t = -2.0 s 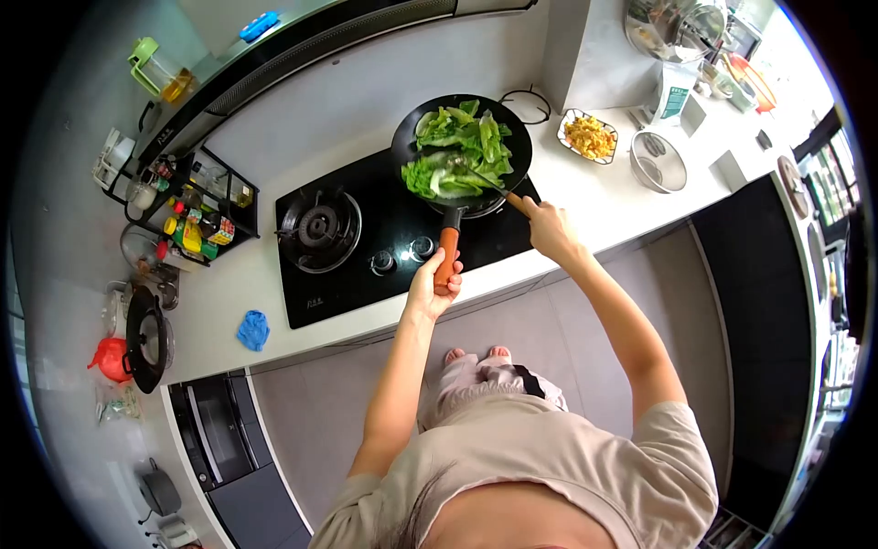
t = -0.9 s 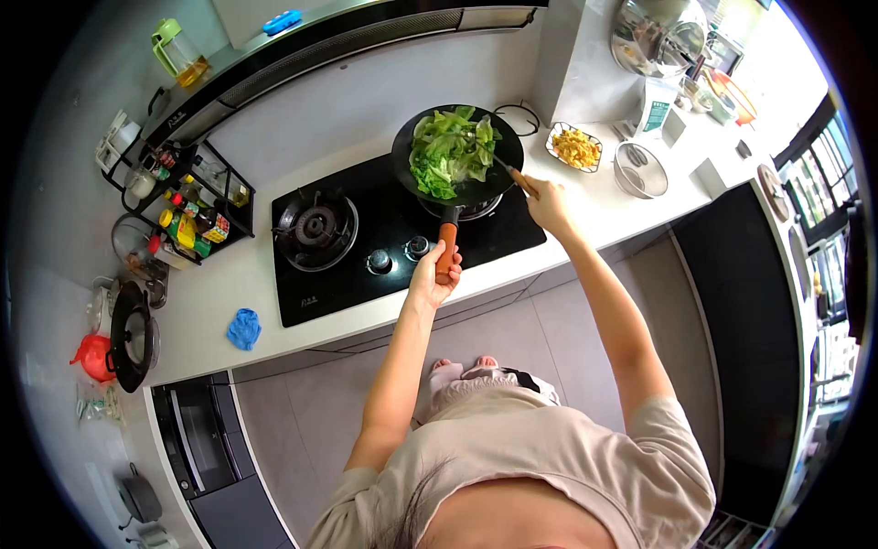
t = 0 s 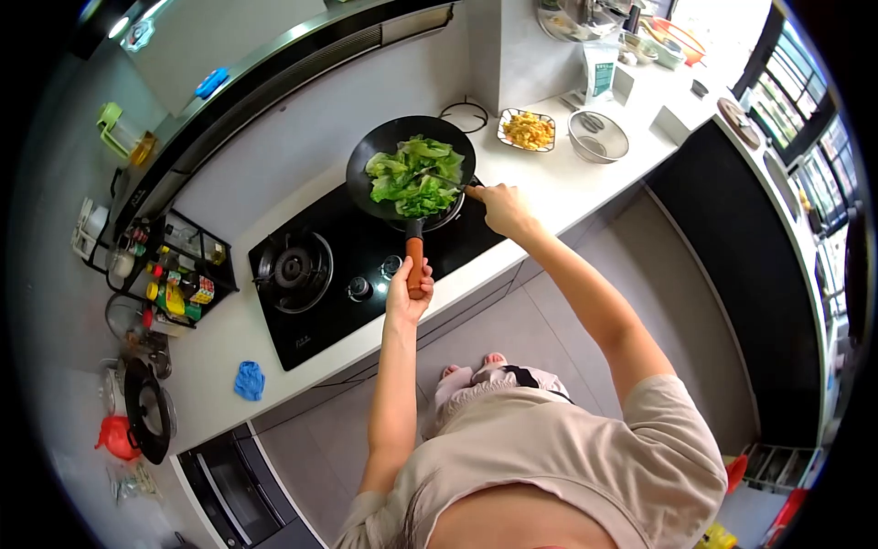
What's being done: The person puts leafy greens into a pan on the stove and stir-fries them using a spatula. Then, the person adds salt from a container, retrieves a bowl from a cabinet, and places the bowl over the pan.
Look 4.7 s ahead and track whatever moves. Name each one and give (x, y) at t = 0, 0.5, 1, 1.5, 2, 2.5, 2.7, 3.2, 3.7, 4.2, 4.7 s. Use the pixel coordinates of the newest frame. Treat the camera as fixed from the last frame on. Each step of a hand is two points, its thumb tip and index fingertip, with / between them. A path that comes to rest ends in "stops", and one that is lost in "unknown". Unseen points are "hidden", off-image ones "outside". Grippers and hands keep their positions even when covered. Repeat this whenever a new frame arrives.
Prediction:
metal spatula with wooden handle: (454, 184) (494, 177) (445, 191) (427, 184) (448, 189) (432, 188) (469, 182) (446, 197) (433, 204) (446, 193) (465, 191)
leafy greens: (414, 176) (399, 180) (393, 160) (395, 164) (407, 176) (402, 177) (397, 182) (390, 162) (398, 180) (396, 181) (390, 181)
right hand: (497, 208)/(469, 188) (565, 187)/(523, 178) (479, 215)/(469, 196) (459, 213)/(438, 192) (482, 213)/(457, 192) (479, 214)/(456, 197) (529, 203)/(494, 186) (483, 220)/(465, 200) (478, 223)/(450, 205) (498, 216)/(470, 198) (526, 210)/(500, 196)

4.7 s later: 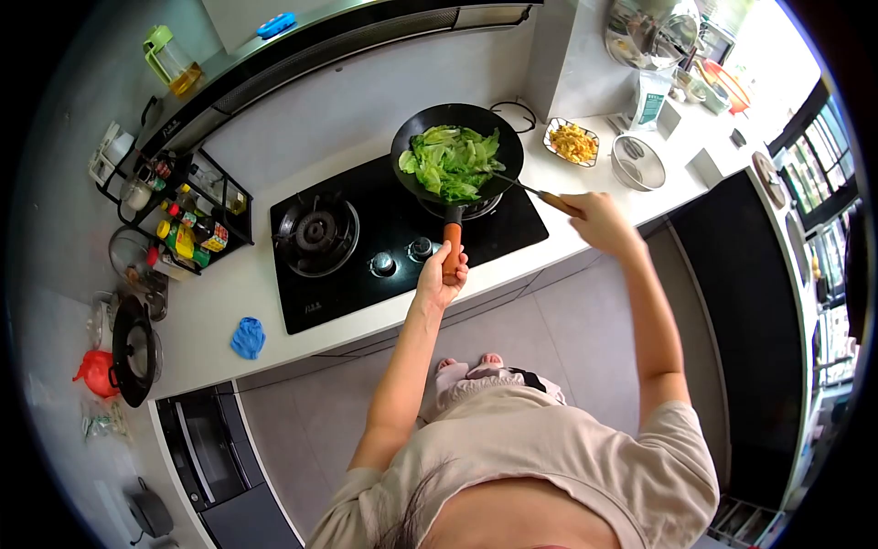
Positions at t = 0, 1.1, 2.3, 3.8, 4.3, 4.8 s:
metal spatula with wooden handle: (524, 188) (496, 179) (488, 177) (510, 188) (532, 200) (488, 169)
right hand: (578, 220)/(555, 200) (525, 205)/(507, 186) (506, 208)/(500, 190) (550, 226)/(530, 199) (586, 235)/(555, 209) (512, 199)/(501, 175)

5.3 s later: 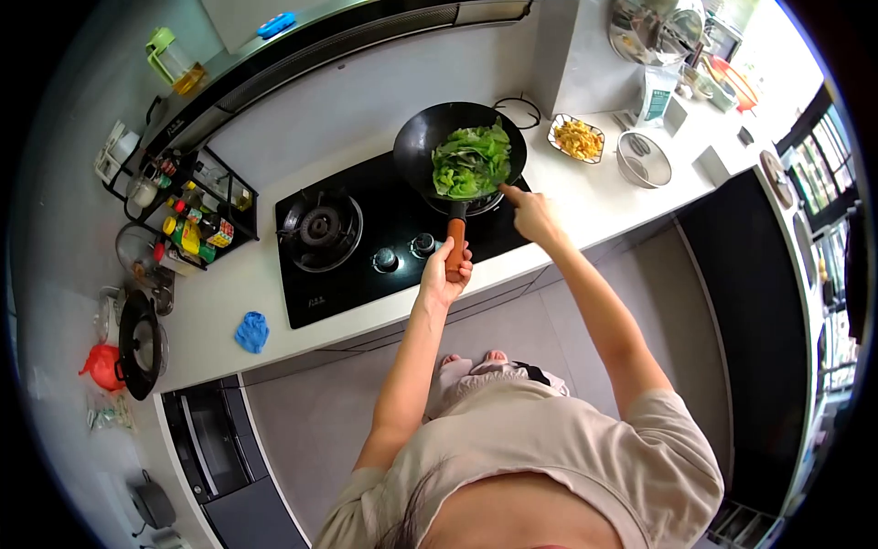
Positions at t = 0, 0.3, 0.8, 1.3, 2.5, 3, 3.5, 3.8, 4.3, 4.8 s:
metal spatula with wooden handle: (498, 183) (512, 179) (542, 191) (495, 173) (517, 170) (521, 194) (504, 200) (497, 211) stops
leafy greens: (471, 161) (471, 161) (461, 161) (457, 148) (461, 162) (460, 166) (453, 161) stops
left hand: (450, 237)/(465, 244) (450, 237)/(465, 245) (450, 236)/(464, 245) (450, 239)/(465, 245) (450, 238)/(464, 246) (445, 238)/(462, 244) (421, 273)/(455, 272) (366, 346)/(387, 340) (259, 449)/(267, 443) (219, 452)/(224, 447)
right hand: (526, 210)/(505, 188) (542, 205)/(522, 184) (604, 217)/(573, 199) (519, 204)/(511, 179) (542, 200)/(529, 178) (559, 224)/(537, 201) (522, 224)/(506, 198) (516, 238)/(519, 202) (279, 408)/(268, 393) (238, 382)/(237, 372)

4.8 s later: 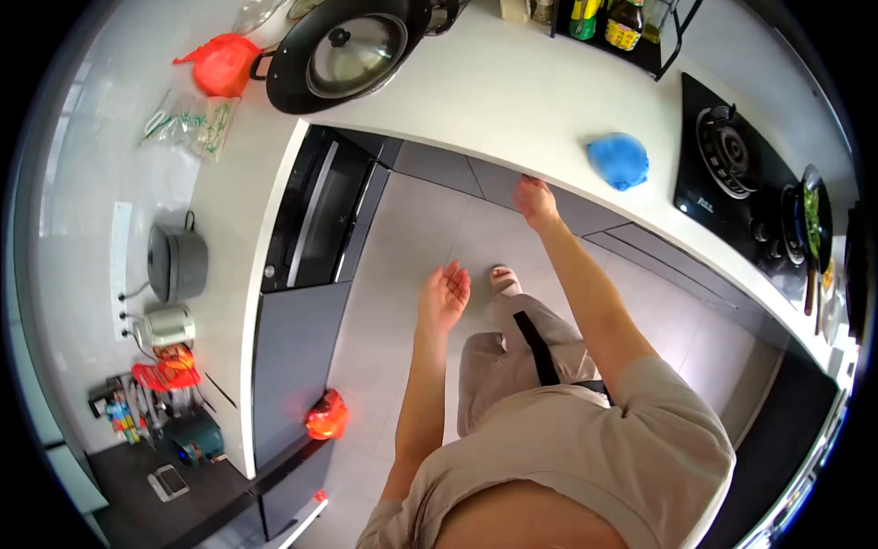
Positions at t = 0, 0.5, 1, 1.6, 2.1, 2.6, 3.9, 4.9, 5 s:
dark cabinet door: (542, 203) (516, 216) (567, 289) (576, 327) stops
white square bowl: hidden hidden hidden hidden hidden hidden (540, 188) (539, 259) (538, 264)
left hand: (438, 268)/(454, 265) (409, 214)/(422, 219) (481, 227)/(486, 236) (510, 146)/(510, 148) (503, 123)/(509, 127) (499, 113)/(503, 118) (516, 123)/(523, 125) (504, 130)/(505, 134) (510, 158)/(514, 167)
right hand: (523, 188)/(525, 176) (513, 204)/(520, 204) (563, 326)/(574, 326) (537, 267)/(547, 260) (526, 171)/(534, 167) (540, 145)/(552, 142) (550, 204)/(559, 201) (553, 289)/(561, 285) (554, 294)/(561, 290)

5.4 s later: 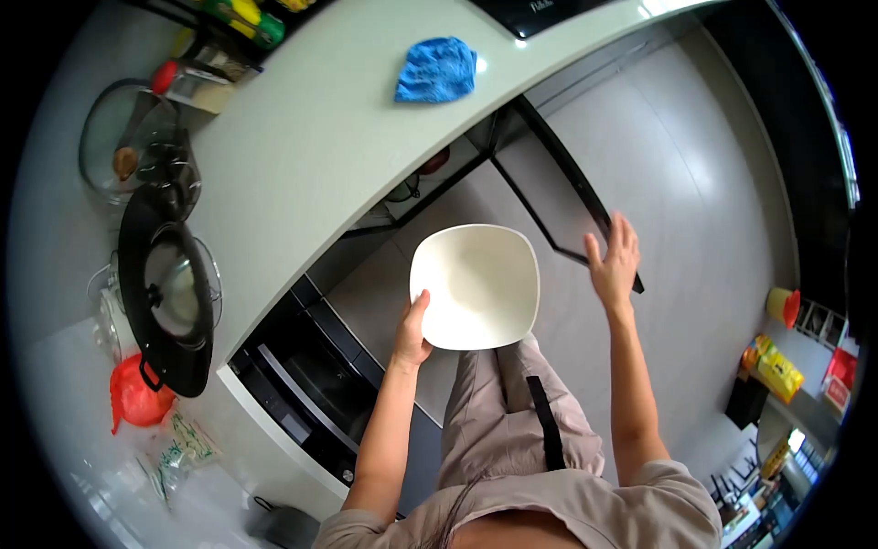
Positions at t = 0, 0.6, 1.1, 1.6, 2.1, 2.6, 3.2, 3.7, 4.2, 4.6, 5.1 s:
dark cabinet door: (560, 189) (480, 188) (380, 202) (380, 202) (380, 202) hidden hidden hidden hidden hidden hidden
white square bowl: (475, 287) (372, 348) (342, 336) (344, 315) (443, 151) outside hidden hidden hidden hidden hidden
blue cloth: (436, 71) (436, 71) (436, 71) (315, 131) (437, 88) hidden hidden (466, 69) stops
left hand: (425, 292)/(440, 279) (320, 369)/(337, 337) (300, 369)/(315, 336) (304, 356)/(320, 325) unknown
right hand: (598, 231)/(619, 212) (452, 263)/(461, 255) (417, 159)/(419, 121) (319, 161)/(299, 143) (452, 118)/(427, 90) (662, 44)/(650, 31) unknown

